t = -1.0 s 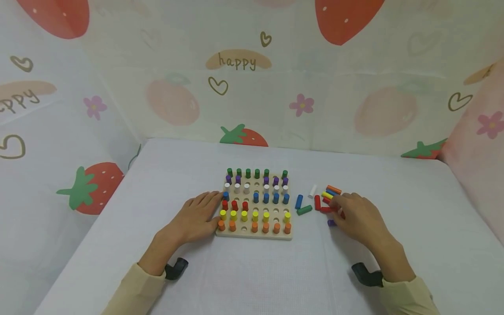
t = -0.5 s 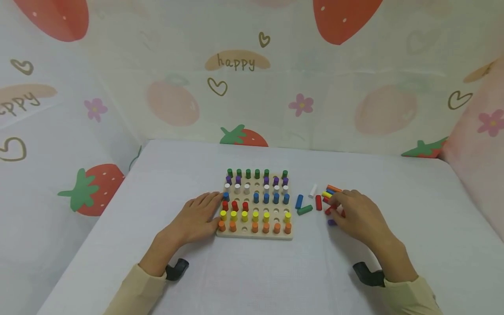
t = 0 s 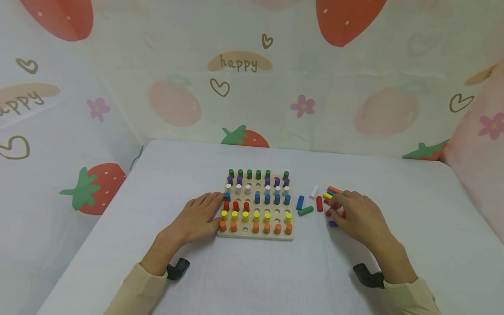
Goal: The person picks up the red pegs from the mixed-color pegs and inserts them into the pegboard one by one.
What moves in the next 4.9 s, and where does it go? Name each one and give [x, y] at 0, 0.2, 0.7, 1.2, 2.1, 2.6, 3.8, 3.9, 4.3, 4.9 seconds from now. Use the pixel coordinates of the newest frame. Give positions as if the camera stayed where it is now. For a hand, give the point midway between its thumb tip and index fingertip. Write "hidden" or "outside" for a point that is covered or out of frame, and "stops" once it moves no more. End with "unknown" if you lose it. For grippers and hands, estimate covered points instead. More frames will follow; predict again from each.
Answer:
red peg: [330, 212] [329, 211] [329, 208] [310, 208] [287, 206] [271, 204] [258, 206] stops
right hand: [323, 208] [322, 207] [317, 205] [303, 204] [280, 203] [264, 204] [252, 205] [252, 205] [255, 205] [281, 204]

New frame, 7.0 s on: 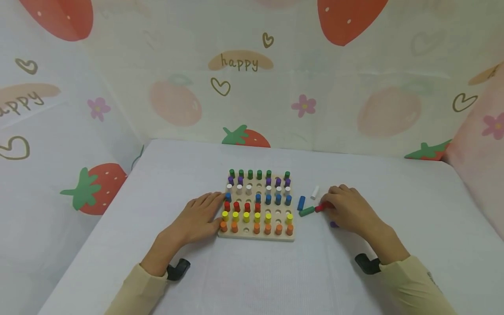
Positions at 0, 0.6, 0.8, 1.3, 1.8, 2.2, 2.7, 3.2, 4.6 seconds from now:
red peg: [321, 207] [321, 205] [323, 206] [330, 207] [327, 208] [326, 208] [326, 209] [321, 207] [275, 205]
right hand: [317, 205] [318, 205] [319, 205] [323, 204] [321, 204] [321, 205] [319, 206] [313, 204] [268, 204]

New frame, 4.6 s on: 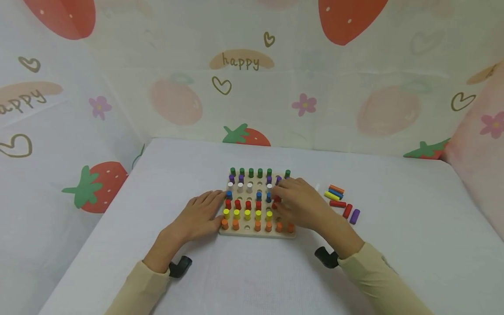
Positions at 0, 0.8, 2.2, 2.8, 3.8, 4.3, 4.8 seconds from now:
right hand: [269, 202] [263, 204] [296, 206] [321, 206] [333, 203] stops

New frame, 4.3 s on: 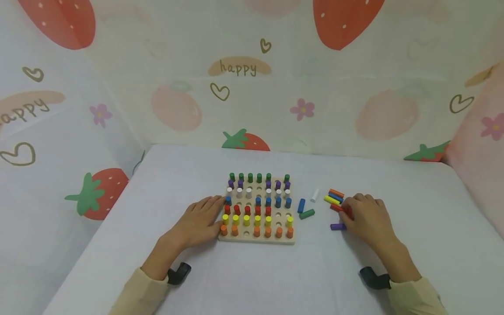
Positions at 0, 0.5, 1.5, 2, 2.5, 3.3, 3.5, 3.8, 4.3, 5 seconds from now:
red peg: [337, 208] [336, 208] [339, 208] [339, 210] [332, 209] [316, 208] [310, 207] [300, 208] [286, 207] [278, 210]
right hand: [333, 209] [332, 207] [333, 207] [330, 206] [325, 206] [307, 205] [302, 204] [291, 205] [277, 205] [271, 209]

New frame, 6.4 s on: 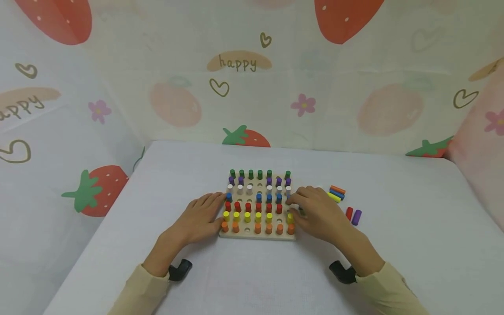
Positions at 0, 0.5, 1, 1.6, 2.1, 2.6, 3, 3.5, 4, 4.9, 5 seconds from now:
right hand: [284, 207] [300, 206] [313, 208] [327, 210] [336, 210] stops

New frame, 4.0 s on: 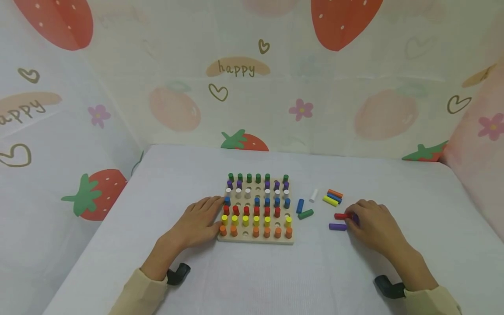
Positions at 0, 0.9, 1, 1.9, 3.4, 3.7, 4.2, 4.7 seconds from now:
red peg: [341, 216] [339, 215] [340, 215] [340, 213] [309, 206] [301, 207] [294, 209] [289, 210]
right hand: [337, 215] [337, 214] [337, 214] [331, 211] [302, 204] [295, 204] [287, 205] [283, 208]

